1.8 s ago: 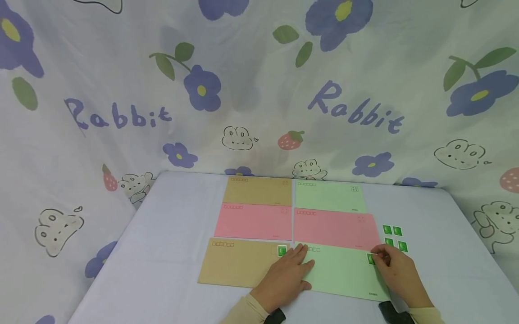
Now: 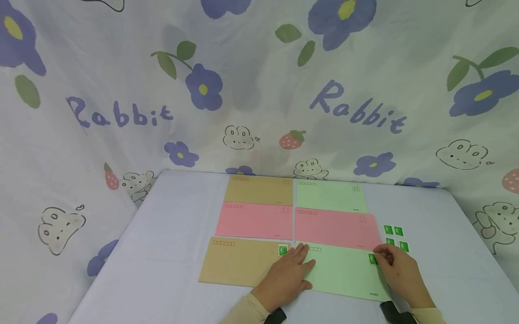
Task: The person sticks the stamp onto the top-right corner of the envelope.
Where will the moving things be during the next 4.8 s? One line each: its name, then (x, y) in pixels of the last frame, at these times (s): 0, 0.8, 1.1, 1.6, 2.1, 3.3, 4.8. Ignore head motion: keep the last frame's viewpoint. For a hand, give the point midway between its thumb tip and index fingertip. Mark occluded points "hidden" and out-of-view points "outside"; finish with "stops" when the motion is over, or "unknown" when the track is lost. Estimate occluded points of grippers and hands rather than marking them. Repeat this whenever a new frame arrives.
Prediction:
left hand: (306, 276) (306, 276) (305, 277) (306, 270) (304, 264) (276, 235) (243, 220)
right hand: (369, 254) (371, 253) (371, 253) (371, 251) (374, 249) (382, 242) (397, 241)

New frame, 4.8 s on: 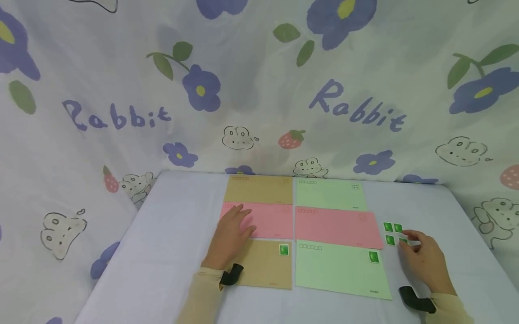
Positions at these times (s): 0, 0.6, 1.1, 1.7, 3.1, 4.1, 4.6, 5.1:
left hand: (243, 220) (235, 218) (231, 218) stops

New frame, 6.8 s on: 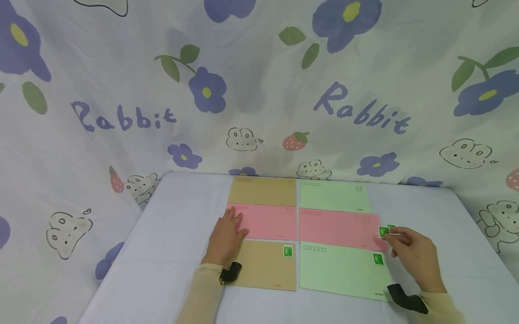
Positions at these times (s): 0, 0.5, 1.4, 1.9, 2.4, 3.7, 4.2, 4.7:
green postage stamp: (384, 231) (376, 229) (354, 222) (341, 221) (334, 218) (316, 213) (310, 213) (305, 210)
right hand: (380, 232) (372, 227) (349, 223) (335, 222) (328, 219) (310, 214) (304, 211) (298, 209)

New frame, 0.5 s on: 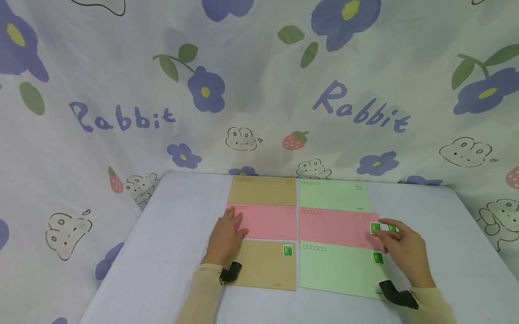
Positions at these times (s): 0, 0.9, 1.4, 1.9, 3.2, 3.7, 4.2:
green postage stamp: (375, 229) (354, 222) (341, 221) (334, 217) (316, 213) (310, 212) (305, 209)
right hand: (372, 226) (349, 222) (335, 221) (328, 218) (309, 213) (303, 211) (298, 208)

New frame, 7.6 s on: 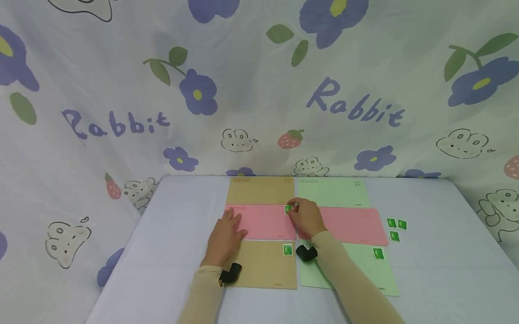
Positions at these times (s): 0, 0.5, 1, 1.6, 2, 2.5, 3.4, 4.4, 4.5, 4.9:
right hand: (280, 209) (280, 209) (280, 209) (283, 205) (284, 204) (287, 205) (306, 209) (336, 209) (337, 210) (347, 210)

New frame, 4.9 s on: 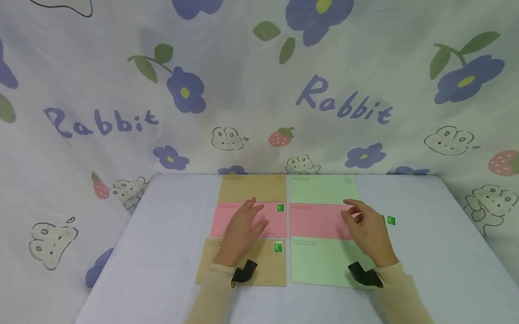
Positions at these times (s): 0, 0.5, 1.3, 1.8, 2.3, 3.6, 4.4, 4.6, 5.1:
left hand: (256, 215) (274, 214) (297, 216) (298, 217) (299, 220) (301, 226) stops
right hand: (336, 207) (347, 207) (368, 209) (374, 215) (376, 225) (378, 232) (378, 233) (378, 233) (381, 230)

